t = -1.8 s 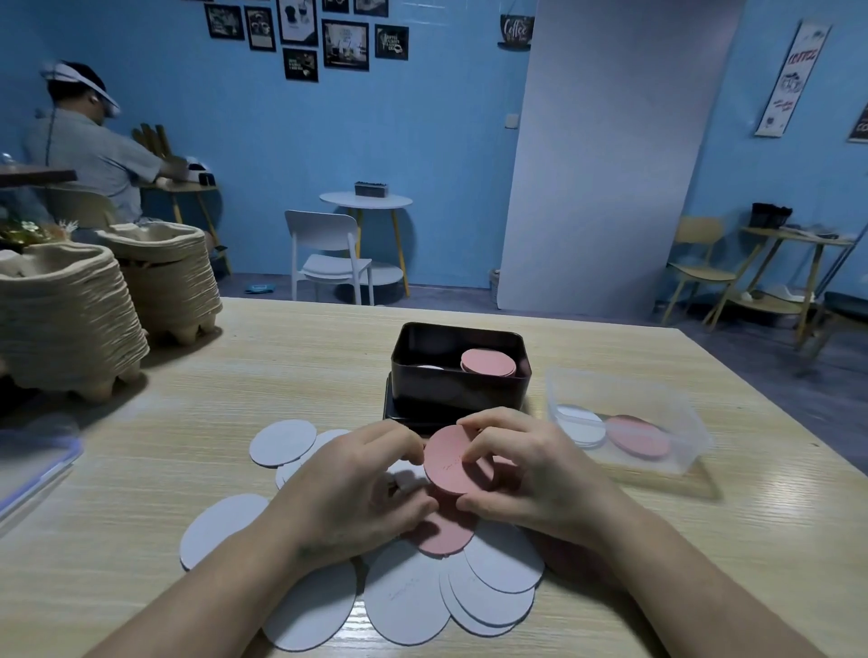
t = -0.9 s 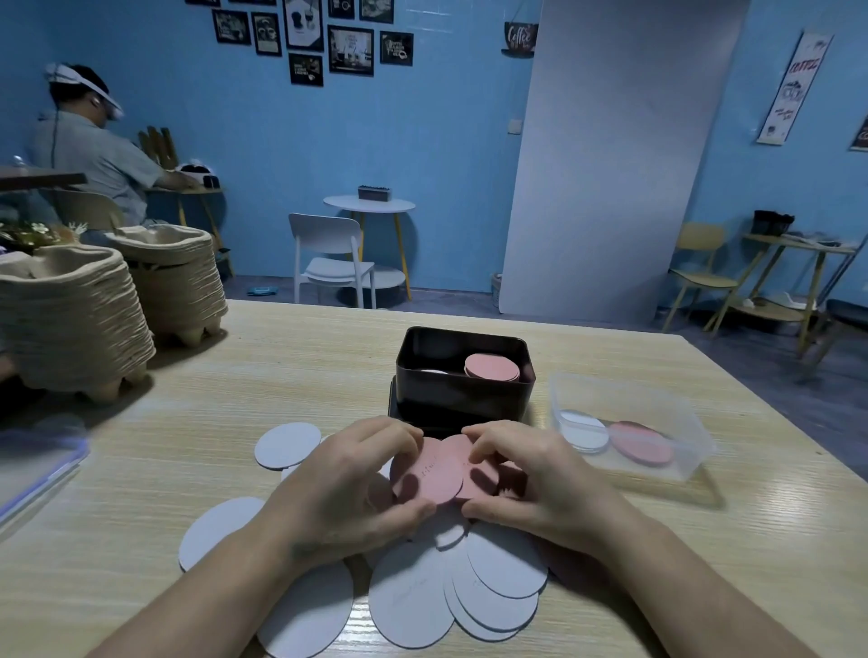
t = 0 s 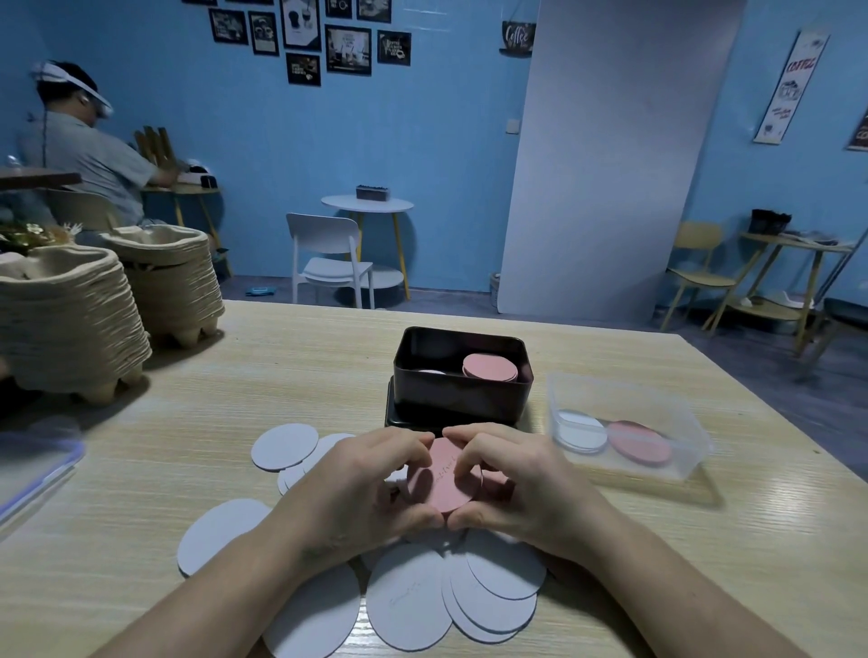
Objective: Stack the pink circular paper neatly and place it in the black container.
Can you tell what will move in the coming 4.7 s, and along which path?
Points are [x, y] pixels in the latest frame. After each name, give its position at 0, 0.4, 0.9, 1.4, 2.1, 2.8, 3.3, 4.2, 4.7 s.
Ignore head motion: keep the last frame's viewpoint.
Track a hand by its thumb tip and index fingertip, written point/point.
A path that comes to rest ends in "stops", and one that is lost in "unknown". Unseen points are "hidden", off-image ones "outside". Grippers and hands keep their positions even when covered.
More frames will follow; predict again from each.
stack of pink paper circles: [445, 475] [443, 481] [444, 486] [491, 469] [622, 497] [587, 504] [564, 502] [566, 506] [584, 497]
pink paper circle: hidden hidden hidden hidden [576, 543] [553, 496] hidden hidden hidden
left hand: [443, 516]/[423, 469] [447, 523]/[423, 474] [439, 524]/[419, 488] [461, 506]/[450, 471] [590, 593]/[577, 512] [563, 530]/[525, 493] [569, 538]/[545, 491] [558, 537]/[544, 494] [555, 547]/[539, 479]
right hand: [445, 514]/[467, 475] [446, 520]/[466, 488] [443, 528]/[454, 482] [489, 507]/[492, 453] [621, 539]/[613, 480] [579, 536]/[578, 475] [563, 538]/[586, 512] [568, 544]/[581, 517] [583, 537]/[595, 507]

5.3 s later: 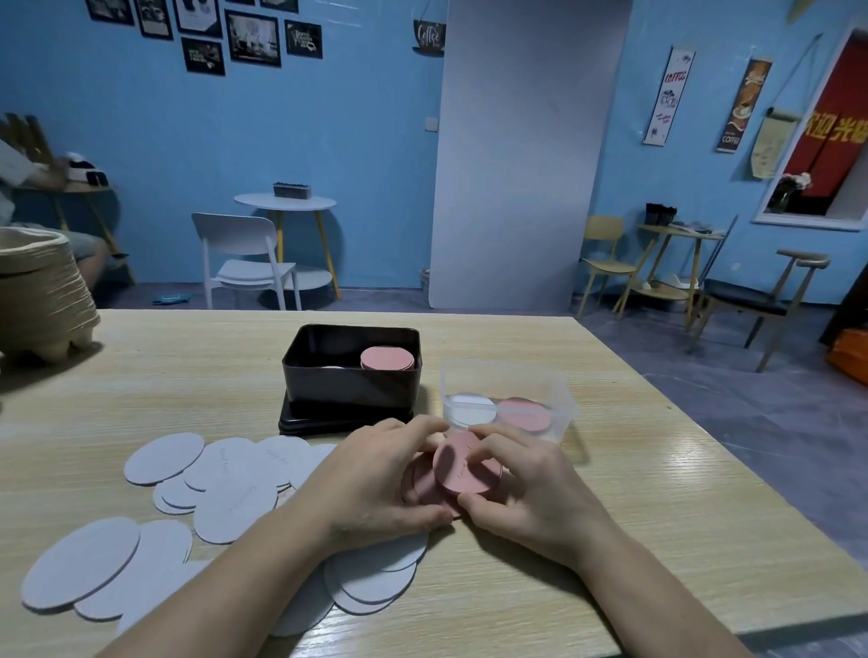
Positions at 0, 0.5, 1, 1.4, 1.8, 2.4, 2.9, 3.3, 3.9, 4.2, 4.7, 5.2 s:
stack of pink paper circles: [467, 463] [465, 468] [461, 471] [444, 467] [442, 471] [444, 475] [435, 483] [415, 464] [405, 352] [379, 332] [380, 351] [384, 352]
pink paper circle: [422, 479] [398, 458] [424, 461] hidden hidden hidden hidden hidden hidden hidden hidden hidden
left hand: [458, 517]/[455, 430] [405, 485]/[390, 455] [433, 493]/[409, 457] [439, 495]/[415, 460] [436, 513]/[422, 468] [440, 512]/[428, 483] [429, 518]/[424, 487] [408, 504]/[402, 465] [344, 449]/[344, 429] [335, 449]/[333, 434] [336, 449]/[329, 441] [333, 451]/[326, 443]
right hand: [464, 497]/[472, 469] [460, 503]/[475, 477] [450, 505]/[460, 460] [447, 508]/[456, 465] [447, 509]/[460, 471] [444, 507]/[462, 484] [438, 518]/[451, 487] [422, 502]/[419, 467] [407, 378]/[412, 357] [375, 353]/[393, 336] [385, 364]/[391, 352] [378, 348]/[386, 343]

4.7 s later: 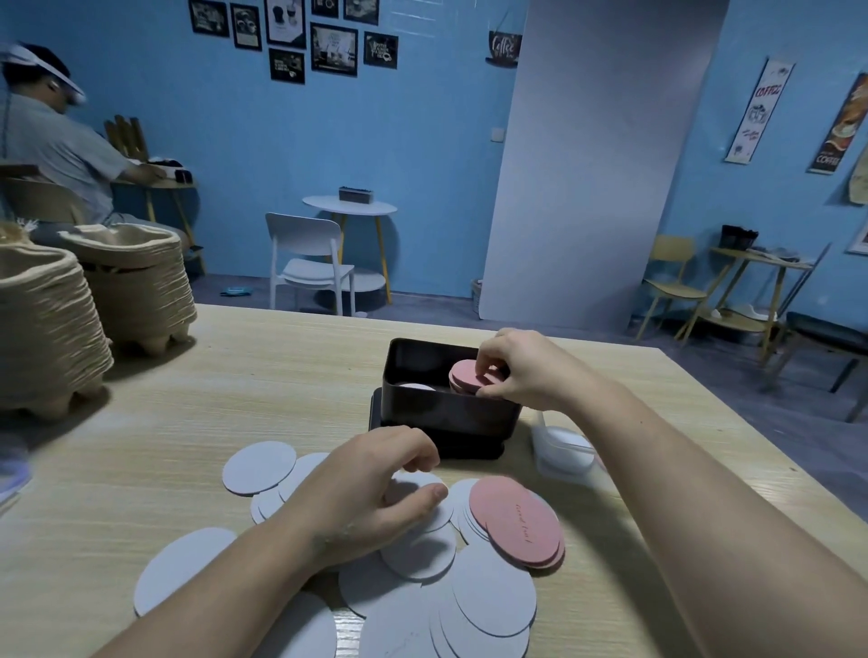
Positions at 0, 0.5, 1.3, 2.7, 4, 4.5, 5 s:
stack of pink paper circles: [519, 522] [519, 522] [522, 524] [510, 513] [485, 492] [488, 498] [468, 488]
left hand: [441, 485]/[430, 474] [437, 487]/[428, 476] [460, 510]/[462, 481] [438, 520]/[443, 465] [482, 521]/[473, 460] [483, 532]/[474, 474] [465, 521]/[462, 469]
right hand: [477, 390]/[484, 378] [476, 373]/[484, 369] [527, 572]/[518, 502] [523, 542]/[512, 491] [497, 529]/[504, 476] [497, 526]/[499, 492] [469, 514]/[458, 470]

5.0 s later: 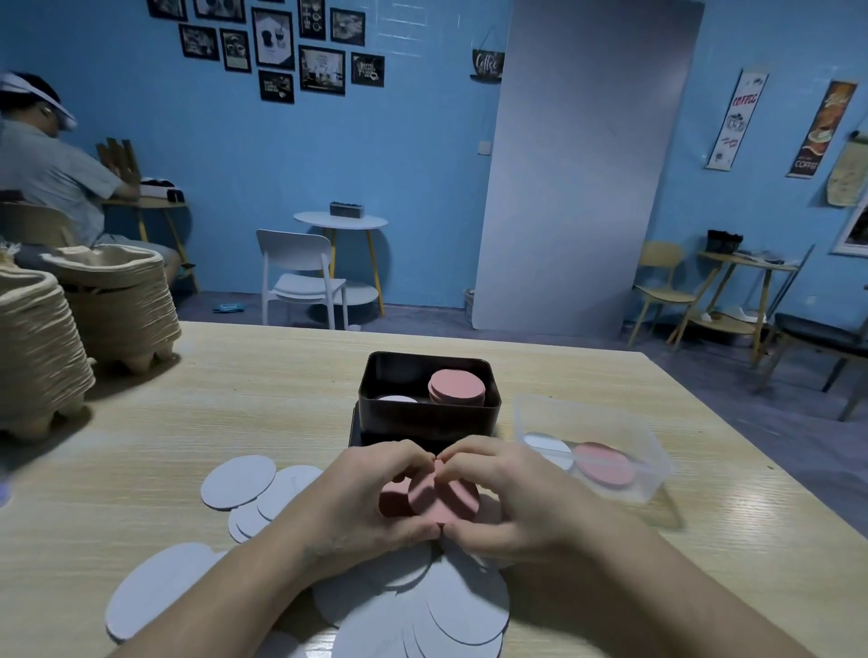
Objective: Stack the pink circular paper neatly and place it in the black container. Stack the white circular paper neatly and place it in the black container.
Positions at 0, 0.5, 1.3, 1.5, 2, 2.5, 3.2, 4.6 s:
stack of pink paper circles: [443, 495] [453, 496] [461, 494] [440, 489] [439, 481] [444, 482] [447, 476] [434, 380]
pink paper circle: [395, 498] [395, 503] [416, 486] hidden hidden hidden hidden hidden
left hand: [440, 527]/[437, 476] [422, 535]/[410, 485] [425, 513]/[408, 480] [434, 517]/[425, 471] [447, 504]/[423, 473] [435, 510]/[427, 472] [432, 513]/[422, 478] [242, 503]/[263, 452]
right hand: [444, 520]/[434, 477] [456, 528]/[450, 491] [455, 526]/[457, 481] [444, 522]/[445, 472] [442, 506]/[459, 488] [447, 513]/[461, 484] [445, 504]/[463, 482] [360, 437]/[372, 435]

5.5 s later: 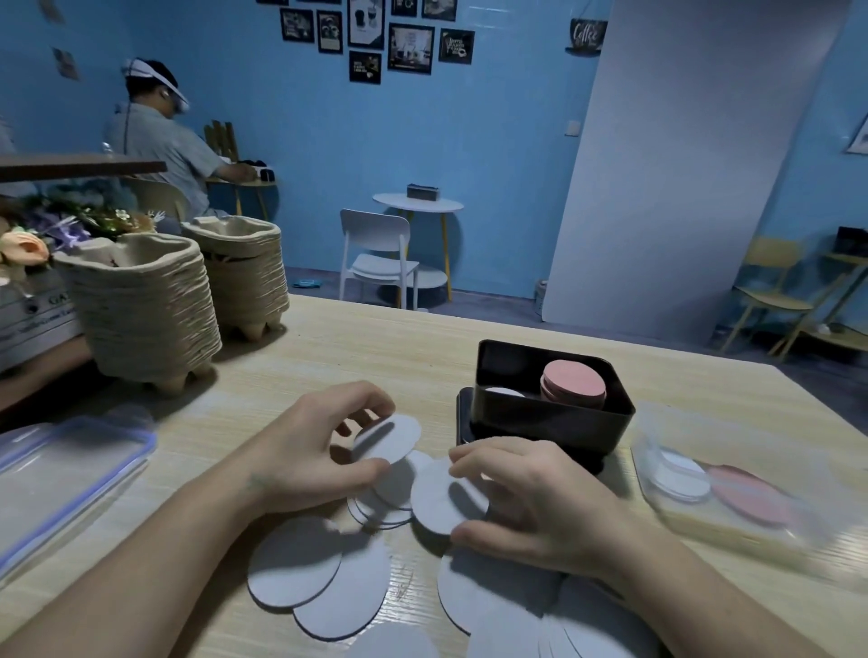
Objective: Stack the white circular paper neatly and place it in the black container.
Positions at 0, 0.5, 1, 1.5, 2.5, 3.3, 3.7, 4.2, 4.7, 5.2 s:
white paper circle: [387, 441] [437, 462] hidden hidden hidden hidden hidden hidden hidden hidden
stack of white paper circles: [449, 497] [459, 485] [446, 467] [447, 474] [465, 480] [460, 480] [447, 472] [450, 472] [446, 476] [447, 479]
white paper circle: [404, 479] [404, 479] [404, 479] [404, 479] [401, 475] [436, 461] hidden hidden hidden hidden
left hand: [383, 463]/[395, 417] [440, 490]/[431, 429] [440, 500]/[425, 461] [444, 513]/[430, 474] [406, 501]/[406, 450] [441, 496]/[424, 444] [448, 511]/[439, 449] [446, 505]/[434, 470] [443, 522]/[435, 466] [445, 518]/[437, 468]
right hand: [451, 529]/[453, 473] [453, 496]/[462, 430] [452, 487]/[469, 460] [450, 515]/[465, 476] [461, 514]/[476, 486] [449, 510]/[458, 460] [446, 509]/[457, 461] [448, 504]/[467, 472] [447, 518]/[465, 472] [445, 519]/[455, 480]

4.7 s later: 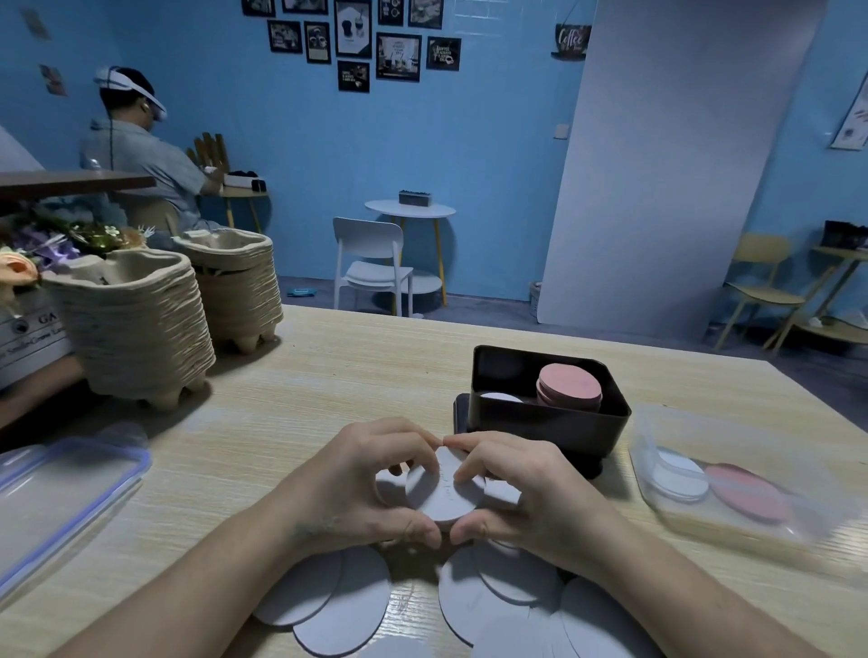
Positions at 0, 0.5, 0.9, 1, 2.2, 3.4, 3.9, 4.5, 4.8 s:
white paper circle: hidden hidden [389, 501] [389, 501] [409, 479] hidden hidden hidden hidden
white paper circle: hidden hidden hidden hidden hidden [385, 505] [385, 505] [381, 501] [378, 485]
left hand: [443, 532]/[434, 474] [445, 528]/[436, 477] [422, 514]/[426, 446] [412, 494]/[413, 447] [417, 509]/[403, 463] [436, 516]/[421, 477] [438, 529]/[423, 489] [399, 531]/[403, 460] [394, 509]/[392, 454]
right hand: [447, 528]/[463, 480] [445, 529]/[454, 488] [451, 531]/[463, 496] [456, 525]/[468, 491] [456, 526]/[459, 478] [444, 518]/[458, 485] [439, 535]/[460, 498] [451, 536]/[466, 497] [457, 539]/[471, 502]

